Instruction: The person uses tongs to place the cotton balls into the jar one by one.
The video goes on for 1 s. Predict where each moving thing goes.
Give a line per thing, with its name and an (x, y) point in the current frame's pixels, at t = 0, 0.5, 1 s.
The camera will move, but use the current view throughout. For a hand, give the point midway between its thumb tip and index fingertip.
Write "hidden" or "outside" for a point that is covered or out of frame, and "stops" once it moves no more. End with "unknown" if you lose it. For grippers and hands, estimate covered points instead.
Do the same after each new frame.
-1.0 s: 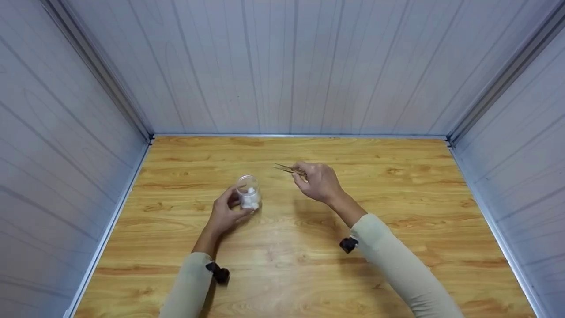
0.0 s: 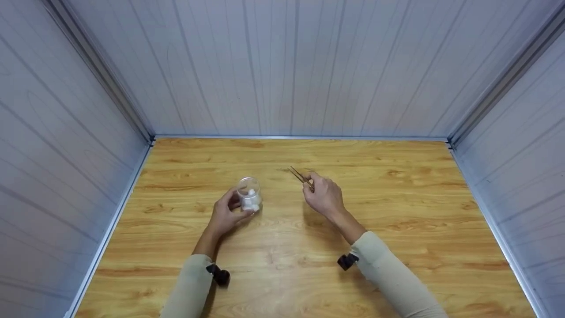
metal tweezers: (302, 178) (299, 184) (297, 188)
right hand: (301, 180) (299, 189) (295, 194)

